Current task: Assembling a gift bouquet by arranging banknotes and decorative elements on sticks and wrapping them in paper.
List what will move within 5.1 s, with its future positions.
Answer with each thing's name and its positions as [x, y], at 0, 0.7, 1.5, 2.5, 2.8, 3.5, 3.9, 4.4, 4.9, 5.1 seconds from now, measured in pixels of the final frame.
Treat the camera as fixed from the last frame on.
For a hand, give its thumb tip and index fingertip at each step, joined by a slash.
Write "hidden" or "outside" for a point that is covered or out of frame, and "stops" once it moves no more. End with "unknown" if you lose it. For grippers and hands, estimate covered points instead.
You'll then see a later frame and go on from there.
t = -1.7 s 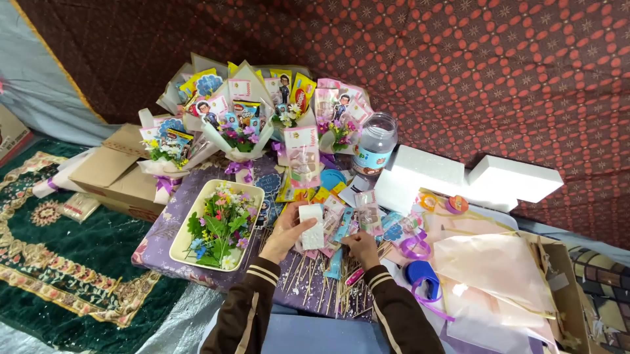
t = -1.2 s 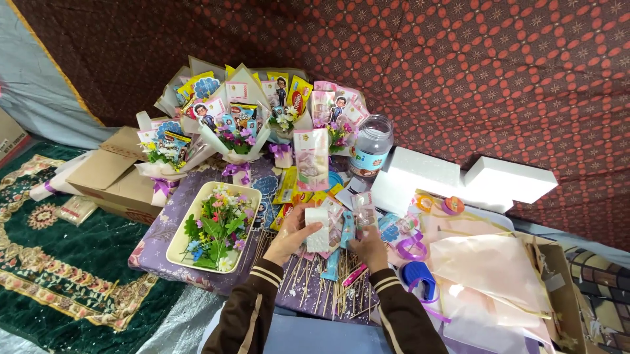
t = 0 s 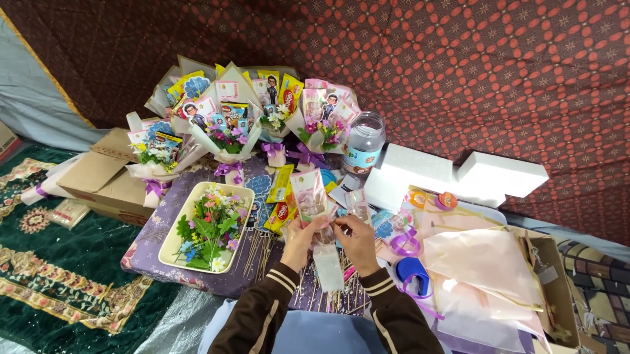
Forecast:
white foam block with banknote on a stick: [328, 267] [330, 270] [327, 277] [324, 264] [329, 266] [328, 262] [331, 246] [315, 231] stops
left hand: [328, 216]/[320, 220] [326, 221]/[321, 224] [324, 221]/[321, 228] [325, 218]/[314, 219] [322, 212]/[316, 219] [328, 216]/[323, 211] [336, 240]/[329, 209] [324, 231]/[319, 209] stops
right hand: [333, 224]/[333, 224] [331, 225]/[331, 225] [330, 232]/[327, 228] [305, 244]/[315, 244] [316, 233]/[336, 222] [331, 258]/[326, 234] [334, 242]/[335, 221] [385, 226]/[386, 228] [356, 231]/[362, 235] [337, 243]/[350, 247]

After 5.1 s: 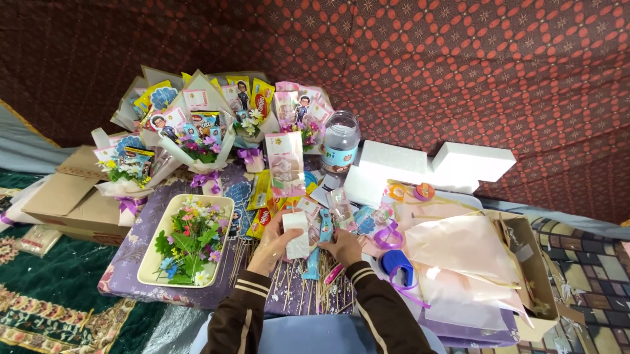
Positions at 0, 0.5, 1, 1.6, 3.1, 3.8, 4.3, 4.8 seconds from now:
white foam block with banknote on a stick: [296, 235] [300, 234] [315, 241] [319, 247] [318, 249] [316, 249] [315, 243] [307, 241]
blue candy packet on a stick: [326, 225] [331, 207] [385, 186] [379, 189] [357, 188] [351, 192] [342, 189] [333, 179]
left hand: [305, 234]/[299, 212] [311, 236]/[302, 212] [325, 244]/[317, 221] [328, 250]/[322, 225] [327, 250]/[320, 227] [325, 248]/[318, 227] [325, 241]/[317, 222] [315, 238]/[306, 219]
right hand: [321, 244]/[335, 247] [332, 222]/[341, 211] [367, 200]/[379, 192] [360, 204]/[359, 202] [340, 212]/[337, 216] [333, 218]/[329, 222] [342, 217]/[344, 208] [359, 240]/[360, 244]

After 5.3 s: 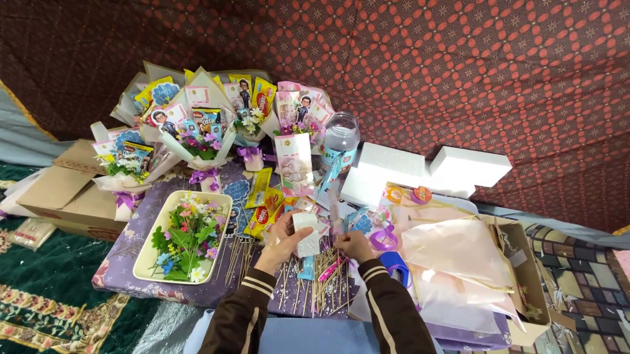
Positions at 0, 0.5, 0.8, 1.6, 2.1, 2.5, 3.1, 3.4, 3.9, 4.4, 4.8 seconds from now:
white foam block with banknote on a stick: [306, 234] [296, 228] [289, 224] [272, 222] [301, 238] [296, 232] [316, 233] [334, 229] [295, 287] [320, 226] [324, 253]
blue candy packet on a stick: [333, 170] [315, 163] [309, 158] [288, 153] [337, 172] [319, 158] [351, 166] [384, 174] [336, 231] [377, 190] [348, 195]
blue candy packet on a stick: hidden hidden hidden [288, 218] [284, 194] [281, 185] [302, 189] [290, 187] [231, 190] [233, 197] [242, 186]
blue candy packet on a stick: [307, 267] [307, 267] [314, 255] [329, 261] [329, 261] [329, 261] [329, 261] [329, 261] [329, 261] [329, 261] hidden
folded pink banknote on a stick: [336, 212] [348, 200] [346, 199] [346, 199] [346, 199] [346, 199] [346, 199] [346, 199] [346, 199] hidden hidden
left hand: [314, 231]/[304, 212] [304, 223]/[292, 207] [298, 219]/[285, 204] [280, 214]/[268, 201] [307, 226]/[305, 210] [297, 217]/[295, 207] [324, 228]/[316, 202] [310, 209]/[308, 193] [256, 212]/[257, 199] [262, 219]/[262, 196] [274, 204]/[265, 185]
right hand: [334, 246]/[340, 249] [330, 233]/[340, 238] [315, 258]/[326, 265] [288, 255]/[291, 255] [313, 233]/[312, 233] [320, 254]/[319, 256] [316, 250]/[328, 215] [331, 238]/[339, 220] [300, 291]/[295, 268] [317, 235]/[327, 214] [319, 251]/[322, 232]

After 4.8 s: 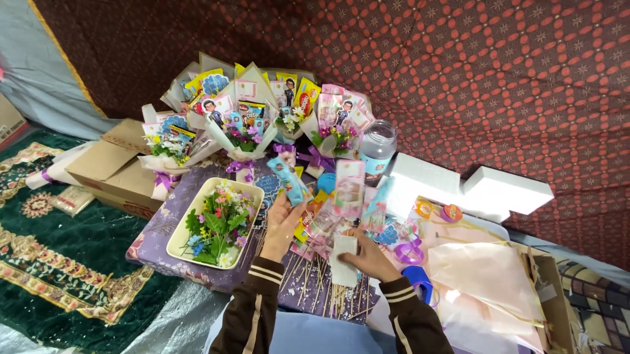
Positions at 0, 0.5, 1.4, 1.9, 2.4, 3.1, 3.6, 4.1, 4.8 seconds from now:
white foam block with banknote on a stick: [345, 260] [361, 267] [362, 267] [363, 270] [365, 272] [363, 276] [361, 271] [360, 270] [351, 275]
blue candy packet on a stick: [377, 205] [395, 204] [401, 210] [398, 207] [398, 206] [393, 209] [395, 205] [389, 202] [377, 206]
blue candy packet on a stick: [289, 181] [300, 181] [311, 186] [320, 190] [323, 197] [327, 198] [334, 198] [326, 203] [312, 206]
left hand: [304, 203]/[298, 183] [321, 201]/[320, 192] [331, 209]/[332, 202] [340, 213]/[340, 211] [341, 218]/[344, 217] [343, 220]/[346, 222] [350, 224]/[351, 225] [345, 225]/[332, 218] [347, 230]/[336, 220]
right hand: [341, 257]/[345, 238] [349, 264]/[351, 240] [349, 270]/[350, 245] [351, 271]/[350, 246] [350, 261]/[351, 247] [347, 267]/[349, 251] [346, 262]/[349, 245] [360, 249]/[348, 242] [359, 242]/[352, 237]

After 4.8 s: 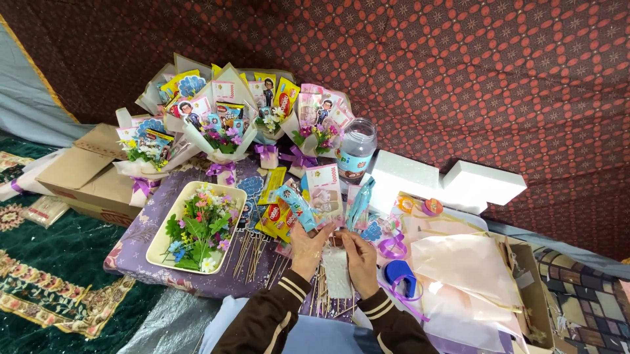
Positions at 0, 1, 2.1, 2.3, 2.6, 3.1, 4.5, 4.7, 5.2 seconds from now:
white foam block with banknote on a stick: [338, 272] [338, 271] [340, 274] [340, 275] [336, 276] [333, 272] [342, 259] stops
blue candy packet on a stick: [360, 203] [362, 202] [376, 211] [376, 211] [374, 215] [371, 215] [360, 192] [359, 193] [365, 194]
blue candy packet on a stick: [296, 206] [296, 208] [313, 212] [312, 208] [312, 203] [309, 204] [297, 199] [298, 200] [303, 200]
left hand: [332, 228]/[321, 218] [336, 229]/[326, 215] [348, 236]/[338, 228] [344, 230]/[342, 229] [331, 217]/[330, 229] [330, 221]/[331, 225] [321, 213]/[312, 215] [323, 215]/[314, 215] [338, 231]/[324, 217]
right hand: [344, 239]/[337, 234] [347, 233]/[347, 233] [351, 233]/[358, 229] [352, 232]/[356, 231] [346, 233]/[350, 234] [344, 243]/[352, 233] [328, 245]/[336, 230] stops

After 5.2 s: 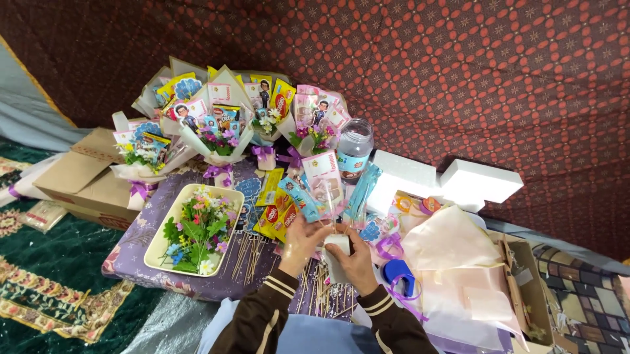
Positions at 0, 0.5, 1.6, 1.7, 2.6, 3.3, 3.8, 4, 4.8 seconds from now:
white foam block with banknote on a stick: [338, 257] [325, 270] [328, 279] [328, 280] [329, 275] [302, 260] [333, 262] [338, 265] [333, 268]
blue candy packet on a stick: [362, 192] [360, 208] [370, 212] [370, 213] [374, 214] [332, 188] [372, 199] [376, 201] [356, 195]
blue candy packet on a stick: [300, 199] [301, 201] [313, 202] [313, 203] [315, 199] [273, 186] [315, 186] [321, 189] [302, 193]
blue tape dispenser: [399, 275] [399, 275] [399, 275] [399, 275] [399, 275] [399, 275] [401, 273] [402, 253] [372, 237]
left hand: [335, 229]/[321, 216] [330, 221]/[330, 223] [331, 222]/[332, 227] [328, 221]/[331, 227] [342, 227]/[337, 235] [302, 210]/[303, 216] [341, 216]/[336, 222] [349, 221]/[343, 225] [348, 241]/[340, 230]
right hand: [323, 246]/[333, 228] [359, 235]/[357, 216] [349, 230]/[360, 219] [349, 231]/[358, 218] [349, 230]/[355, 225] [420, 226]/[421, 221] [387, 270]/[393, 258] [394, 254]/[398, 251] [363, 231]/[357, 226]

